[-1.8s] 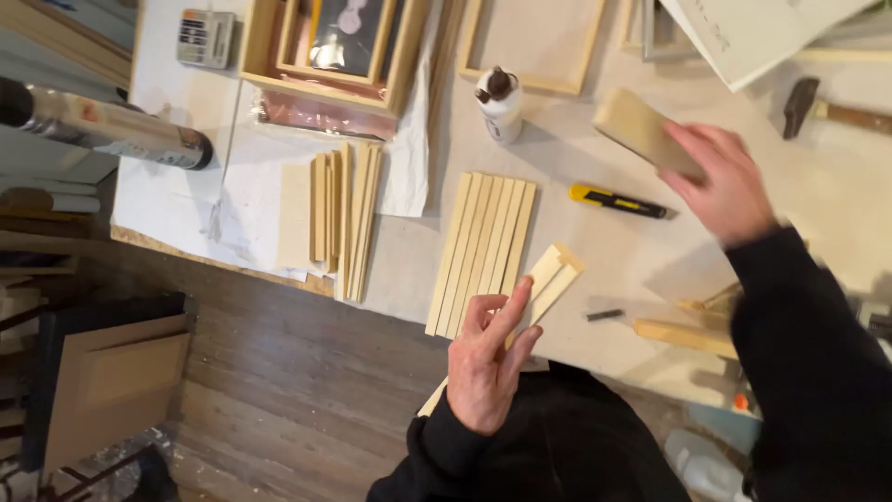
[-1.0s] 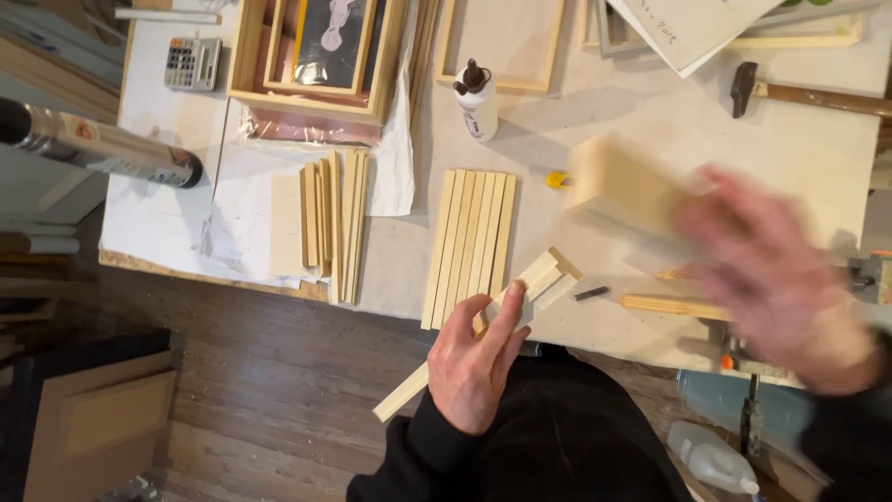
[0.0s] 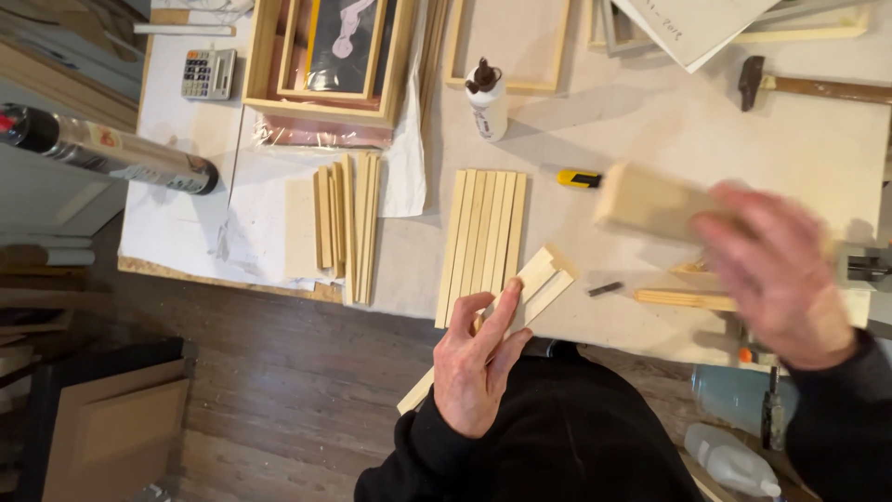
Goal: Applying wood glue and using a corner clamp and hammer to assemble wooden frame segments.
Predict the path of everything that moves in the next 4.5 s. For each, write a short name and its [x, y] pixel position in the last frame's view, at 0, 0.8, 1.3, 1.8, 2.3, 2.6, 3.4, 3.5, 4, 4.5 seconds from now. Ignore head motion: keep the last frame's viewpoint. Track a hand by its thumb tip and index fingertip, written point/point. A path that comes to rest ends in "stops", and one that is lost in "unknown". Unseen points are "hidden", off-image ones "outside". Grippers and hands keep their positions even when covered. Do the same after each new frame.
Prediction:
wooden sanding block: [683, 212] [599, 275] [638, 219] [639, 162] [653, 129] [624, 134] stops
white glue bottle: [488, 100] [488, 100] [488, 100] [488, 100] [488, 100] [488, 100] [488, 100] [488, 100] [557, 105] [577, 169]
long wooden frame strip: [495, 330] [552, 261] [533, 288] [537, 270] [493, 305] [485, 300] [415, 320] [399, 334] [383, 349] [436, 342]
short wooden frame strip: [527, 280] [547, 254] [542, 251] [537, 249] [526, 249] [522, 249] [439, 267] [421, 283] [407, 301] [482, 299]
left hand: [528, 333]/[515, 284] [530, 324]/[537, 293] [535, 310]/[528, 267] [536, 301]/[525, 255] [530, 297]/[515, 253] [526, 290]/[513, 250] [453, 298]/[431, 269] [435, 315]/[412, 286] [421, 338]/[391, 301] [482, 344]/[466, 299]
right hand: [688, 263]/[669, 241] [577, 303]/[563, 299] [622, 242]/[609, 237] [642, 215]/[646, 182] [650, 150]/[645, 127] [591, 208]/[583, 178] [533, 130]/[469, 150] [524, 114]/[461, 120] [605, 86]/[578, 80] [650, 170]/[660, 113]

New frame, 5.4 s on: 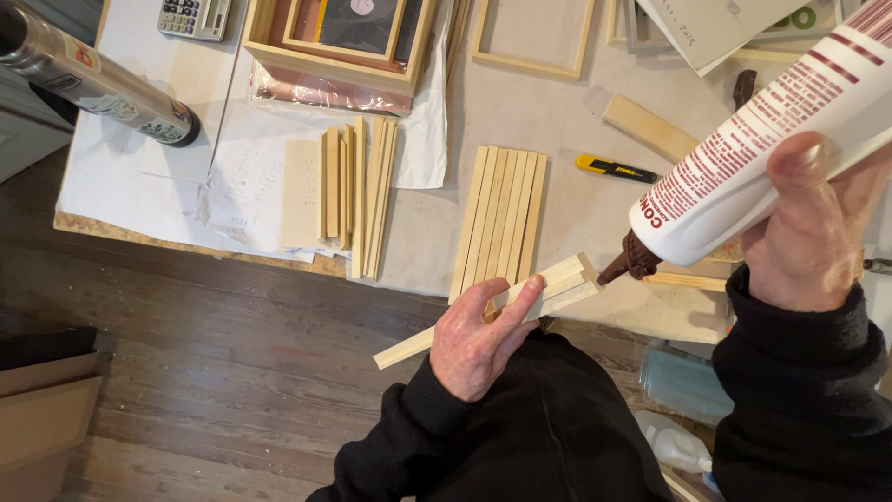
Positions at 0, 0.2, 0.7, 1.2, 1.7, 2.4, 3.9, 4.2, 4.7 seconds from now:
white glue bottle: [760, 156] [759, 155] [759, 153] [750, 143] [707, 72] [527, 55] [493, 59] stops
long wooden frame strip: [485, 321] [484, 320] [486, 319] [486, 318] [484, 319] [403, 338] [766, 424] [800, 437] [803, 415]
short wooden frame strip: [546, 282] [546, 281] [548, 282] [548, 281] [542, 283] [451, 291] [816, 420] [852, 436] [856, 415]
left hand: [533, 330]/[538, 277] [533, 328]/[538, 277] [530, 329]/[539, 278] [533, 331]/[540, 279] [531, 332]/[535, 281] [452, 333]/[442, 285] [773, 458]/[830, 416] [809, 471]/[868, 434] [808, 451]/[875, 413]
right hand: [790, 161]/[822, 80] [786, 161]/[817, 84] [783, 163]/[819, 80] [775, 153]/[806, 90] [672, 85]/[712, 25] [500, 91]/[501, 86] outside outside outside

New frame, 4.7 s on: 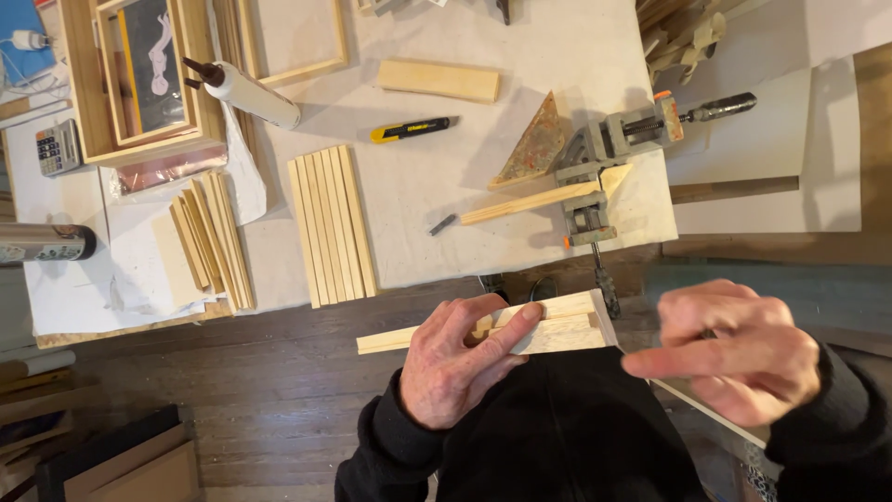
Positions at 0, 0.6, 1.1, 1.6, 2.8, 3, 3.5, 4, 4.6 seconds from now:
long wooden frame strip: [482, 332] [464, 315] [466, 310] [478, 313] [481, 335] [483, 322] [574, 295] [611, 125] [585, 115]
short wooden frame strip: [544, 312] [523, 279] [525, 277] [537, 282] [540, 311] [567, 318] [624, 322] [553, 199] [547, 202]
left hand: [521, 363]/[535, 307] [507, 328]/[514, 276] [509, 330]/[516, 273] [515, 336]/[524, 278] [524, 351]/[543, 307] [528, 334]/[562, 306] [630, 328]/[642, 311] [552, 211]/[565, 182] [562, 210]/[546, 203]
right hand: [681, 370]/[636, 357] [647, 336]/[606, 283] [657, 318]/[618, 254] [693, 334]/[633, 269] [675, 285]/[628, 270] [697, 289]/[667, 301] [586, 269]/[551, 244] [611, 117]/[612, 75] [587, 102]/[590, 64]

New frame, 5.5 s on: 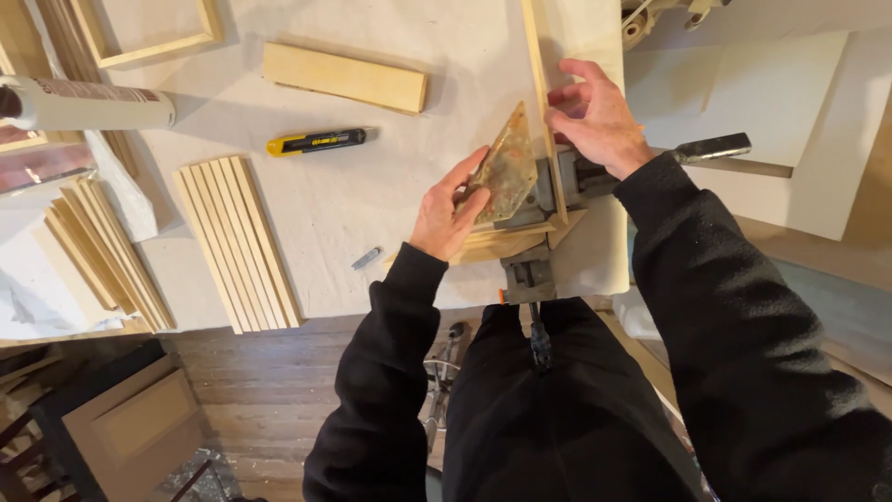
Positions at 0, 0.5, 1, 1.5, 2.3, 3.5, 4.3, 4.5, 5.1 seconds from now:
short wooden frame strip: [502, 233] [502, 233] [502, 233] [483, 233] [460, 244] [456, 252] [509, 241] stops
rusty triangular plate: [505, 170] [525, 172] [526, 176] [512, 191] [494, 215] [497, 223] [507, 192] stops
thick wooden spacer strip: [481, 250] [481, 250] [481, 250] [468, 250] [477, 251] [483, 255] [493, 247] stops
black clamp screw handle: [541, 349] [541, 349] [541, 349] [541, 349] [541, 349] [541, 349] [541, 349] [541, 349] [519, 350]
left hand: [485, 191]/[484, 148] [503, 193]/[504, 149] [502, 195]/[506, 154] [474, 267]/[461, 207] [430, 263]/[442, 240] [429, 273]/[444, 242] [431, 277]/[448, 259] [449, 272]/[474, 256] [484, 257]/[485, 254]
right hand: [548, 119]/[562, 64] [547, 115]/[564, 67] [555, 115]/[565, 67] [525, 177]/[516, 125] [509, 225]/[482, 182] [511, 233]/[482, 188] [584, 294]/[590, 273] [568, 303]/[575, 285] [506, 371]/[538, 348]

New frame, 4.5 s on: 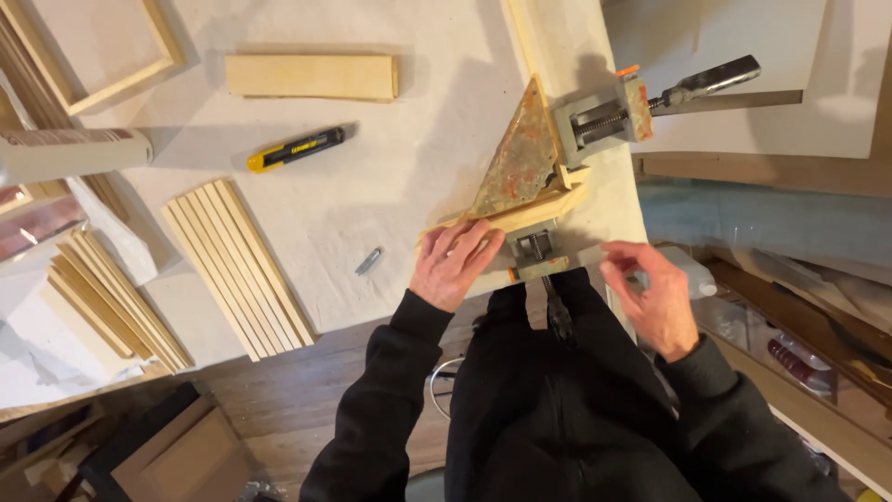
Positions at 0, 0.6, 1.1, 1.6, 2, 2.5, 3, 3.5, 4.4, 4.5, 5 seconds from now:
long wooden frame strip: [531, 70] [531, 70] [531, 70] [531, 70] [531, 70] [531, 70] [531, 70] [537, 46] [530, 45] stops
rusty triangular plate: [521, 156] [520, 152] [522, 149] [520, 154] [511, 153] [522, 154] [535, 148] [536, 140] [536, 135] [529, 138] [529, 136]
black clamp screw handle: [718, 77] [718, 77] [718, 77] [718, 77] [718, 77] [718, 77] [718, 77] [716, 81] [713, 89] [699, 90] [701, 83]
left hand: [474, 254]/[498, 231] [508, 231]/[510, 228] [510, 228]/[511, 225] [513, 228]/[512, 231] [522, 229]/[532, 192] [531, 226]/[534, 194] [565, 228]/[574, 186] [576, 214]/[577, 166] [573, 209]/[577, 165] [573, 215]/[573, 169] [572, 207]/[572, 166]
right hand: [605, 264]/[609, 244] [549, 348]/[578, 319] [565, 335]/[562, 315] [579, 325]/[557, 326] [551, 321]/[562, 300] [548, 320]/[561, 323] [625, 133]/[623, 115] [533, 35]/[542, 4] [717, 62]/[704, 75] [710, 75]/[723, 101] [715, 92]/[693, 72]

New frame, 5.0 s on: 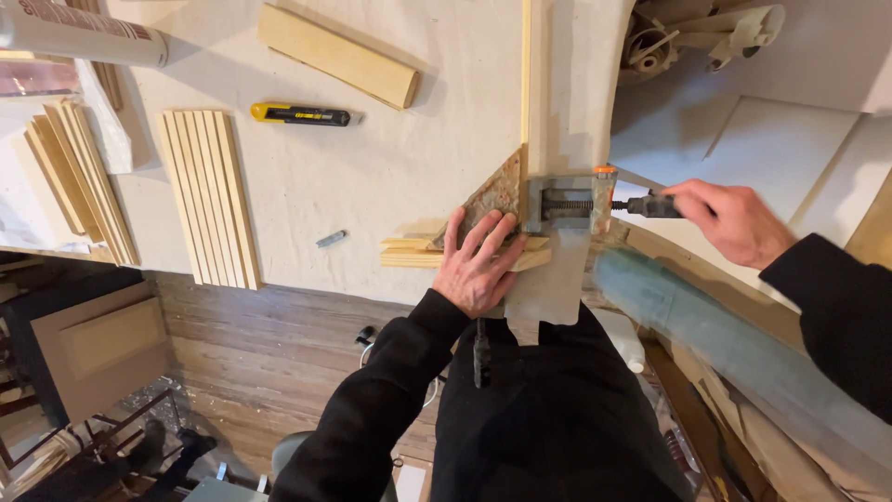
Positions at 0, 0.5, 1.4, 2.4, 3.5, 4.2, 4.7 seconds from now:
short wooden frame strip: [422, 243] [422, 243] [422, 243] [422, 243] [473, 246] [466, 247] [455, 246]
rusty triangular plate: [496, 195] [500, 192] [495, 193] [508, 185] [488, 214] stops
thick wooden spacer strip: [466, 257] [468, 254] [457, 260] [516, 271] [462, 266] [454, 272] [446, 275]
black clamp screw handle: [481, 360] [481, 360] [481, 360] [475, 356] hidden [491, 400] [491, 400]
black clamp screw handle: [666, 206] [671, 206] [646, 212] [671, 212] [671, 212] hidden hidden
left hand: [511, 272]/[521, 238] [512, 271]/[523, 237] [507, 281]/[515, 241] [496, 270]/[514, 244] [394, 250]/[411, 236] stops
right hand: [675, 219]/[663, 194] [679, 204]/[674, 191] [642, 218]/[656, 218] [474, 357]/[464, 353] [450, 294]/[522, 278] [463, 308]/[514, 292] [463, 314]/[512, 298]

